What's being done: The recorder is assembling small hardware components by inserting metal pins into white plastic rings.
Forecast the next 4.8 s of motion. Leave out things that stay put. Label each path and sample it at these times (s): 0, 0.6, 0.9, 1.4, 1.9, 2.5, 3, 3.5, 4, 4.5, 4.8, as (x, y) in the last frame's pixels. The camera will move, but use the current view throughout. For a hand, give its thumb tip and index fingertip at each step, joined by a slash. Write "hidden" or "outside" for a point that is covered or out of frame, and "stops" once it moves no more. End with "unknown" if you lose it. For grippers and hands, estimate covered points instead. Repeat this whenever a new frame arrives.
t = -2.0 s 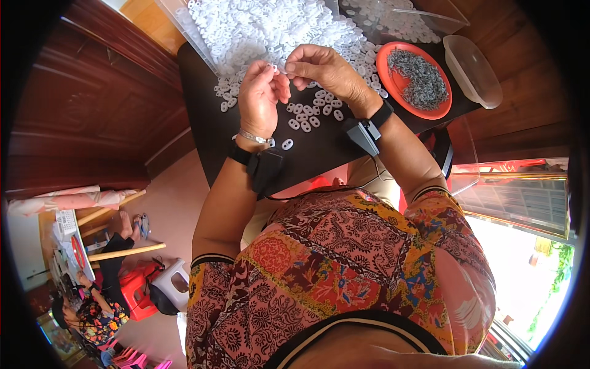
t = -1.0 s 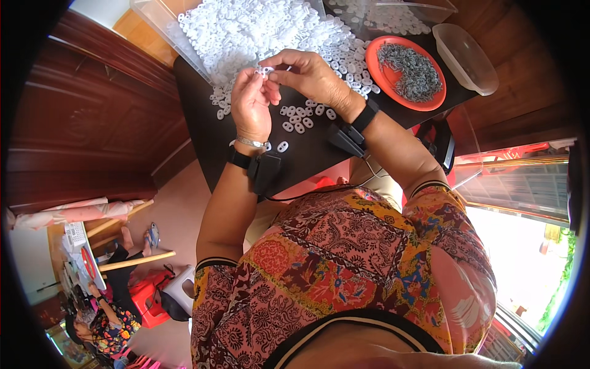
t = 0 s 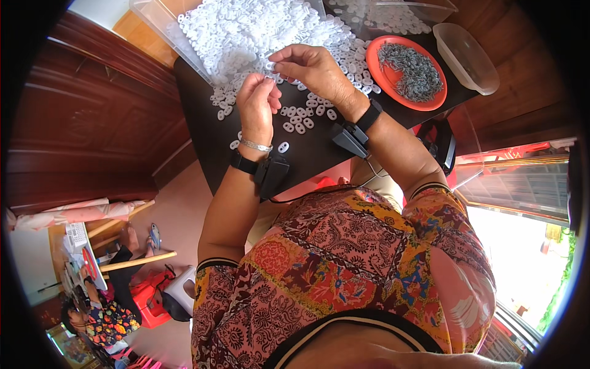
white oval plastic ring: (268, 77) (268, 79) hidden hidden hidden hidden (260, 92) (255, 103) (269, 93) stops
white oval plastic ring: (269, 65) (269, 69) (267, 72) (268, 75) (269, 74) (265, 74) (262, 85) (259, 98) (271, 85) (265, 86) (266, 89)
right hand: (278, 68)/(272, 62) (277, 70)/(271, 64) (275, 75)/(269, 68) (271, 89)/(269, 71) (270, 88)/(268, 67) (272, 89)/(259, 68) (268, 98)/(255, 81) (265, 108)/(252, 93) (273, 101)/(261, 78) (273, 95)/(258, 76) (276, 95)/(259, 79)

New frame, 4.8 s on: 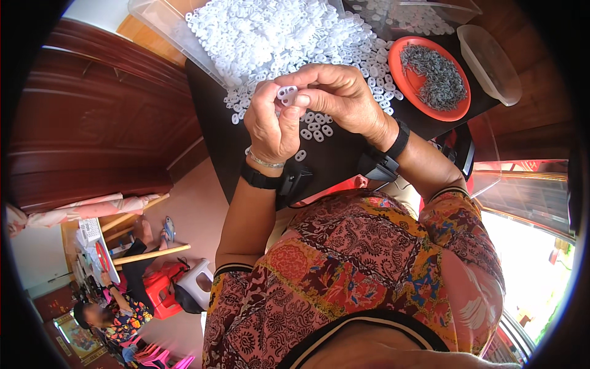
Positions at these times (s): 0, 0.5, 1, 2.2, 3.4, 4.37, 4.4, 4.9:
white oval plastic ring: (288, 100) (286, 100) (286, 99) hidden (286, 92) (288, 87) stops
white oval plastic ring: (288, 91) (286, 92) (288, 95) (284, 79) (288, 89) (288, 82) stops
left hand: (295, 105)/(279, 81) (291, 107)/(280, 81) (292, 104)/(283, 86) (273, 77)/(281, 81) (277, 82)/(288, 90) (277, 85)/(287, 88) (276, 85)/(287, 88) (280, 81)/(293, 90)
right hand: (297, 99)/(280, 81) (295, 100)/(279, 85) (298, 99)/(283, 88) (289, 87)/(289, 78) (290, 101)/(295, 82) (286, 101)/(298, 75) (286, 102)/(297, 76) (294, 84)/(288, 73)

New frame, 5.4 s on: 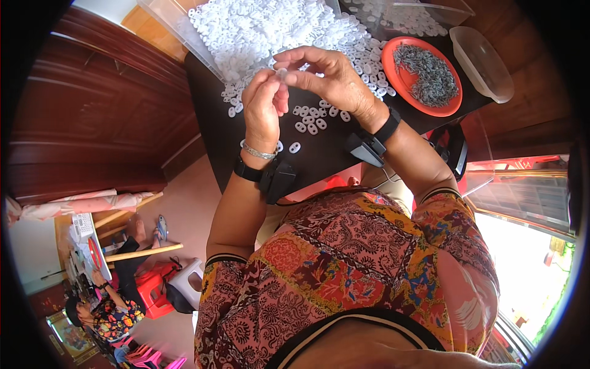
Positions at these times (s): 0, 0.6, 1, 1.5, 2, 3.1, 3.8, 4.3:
white oval plastic ring: hidden hidden hidden hidden hidden (298, 95) (290, 77) (296, 63)
left hand: (274, 76)/(285, 83) (281, 72)/(284, 90) (271, 69)/(281, 84) (267, 56)/(274, 67) (268, 55)/(273, 66) (266, 56)/(272, 66) (271, 56)/(278, 65) (295, 66)/(299, 74)
right hand: (288, 77)/(279, 61) (289, 89)/(286, 71) (286, 89)/(283, 72) outside (307, 65)/(309, 60) (300, 94)/(299, 89) (298, 81)/(296, 76) (301, 67)/(301, 63)

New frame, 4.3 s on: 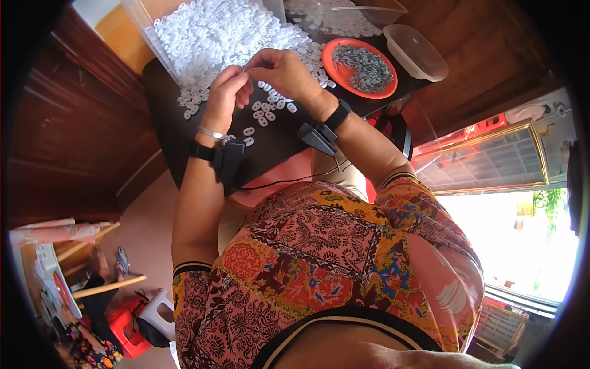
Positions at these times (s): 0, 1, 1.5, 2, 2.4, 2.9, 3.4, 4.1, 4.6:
white oval plastic ring: (245, 70) (246, 79) (248, 81) (250, 81) (247, 80) (228, 72) (237, 77) stops
small metal pin: hidden hidden hidden hidden (312, 44) (236, 62) (236, 72) (238, 75) (238, 79)
left hand: (244, 73)/(248, 81) (245, 79)/(248, 87) (247, 80)/(249, 88) (248, 79)/(250, 90) (243, 78)/(248, 85) (227, 70)/(233, 76) (236, 76)/(239, 82) (238, 80)/(239, 85) (237, 84)/(238, 88)
right hand: (250, 74)/(250, 71) (352, 66)/(352, 65) (348, 67)/(349, 66) (354, 54)/(357, 52) (315, 50)/(320, 53) (242, 61)/(240, 61) (244, 72)/(240, 73) (245, 77)/(243, 76) (245, 83)/(243, 80)

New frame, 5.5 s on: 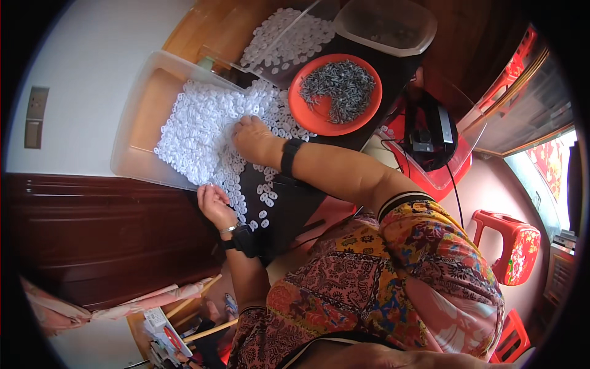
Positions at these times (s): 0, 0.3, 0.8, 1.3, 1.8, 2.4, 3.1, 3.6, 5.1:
white oval plastic ring: hidden hidden (232, 142) (242, 163) (229, 164) (218, 177) (219, 183) (220, 173) (220, 177)
left hand: (206, 186)/(212, 188) (200, 185)/(204, 186) (212, 180)/(217, 179) (211, 181)/(215, 181) (214, 179)/(219, 179) (206, 187)/(212, 185) (205, 188)/(211, 185) (211, 185)/(218, 183) (222, 182)/(226, 181)
right hand: (242, 145)/(241, 139) (244, 146)/(245, 145) (234, 147)/(237, 143) (245, 161)/(243, 156) (233, 166)/(231, 160) (225, 178)/(219, 172) (223, 182)/(215, 180) (220, 171)/(218, 169) (225, 176)/(220, 172)

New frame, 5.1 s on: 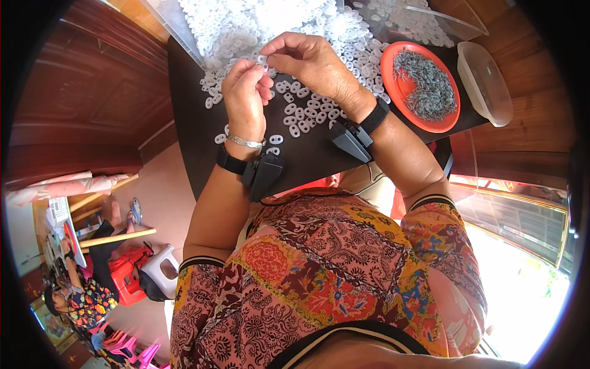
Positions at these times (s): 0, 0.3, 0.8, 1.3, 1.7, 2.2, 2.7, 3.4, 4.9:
left hand: (258, 66)/(263, 69) (256, 62)/(266, 64) (262, 62)/(270, 65) (252, 56)/(263, 64) (256, 56)/(265, 65) (256, 57)/(266, 68) (253, 61)/(265, 66) (258, 60)/(265, 76) (265, 46)/(272, 58)
right hand: (271, 62)/(265, 55) (267, 71)/(263, 54) (271, 72)/(263, 50) (269, 77)/(257, 58) (264, 79)/(260, 54) (265, 83)/(263, 58) (268, 84)/(264, 60) (266, 86)/(264, 62) outside

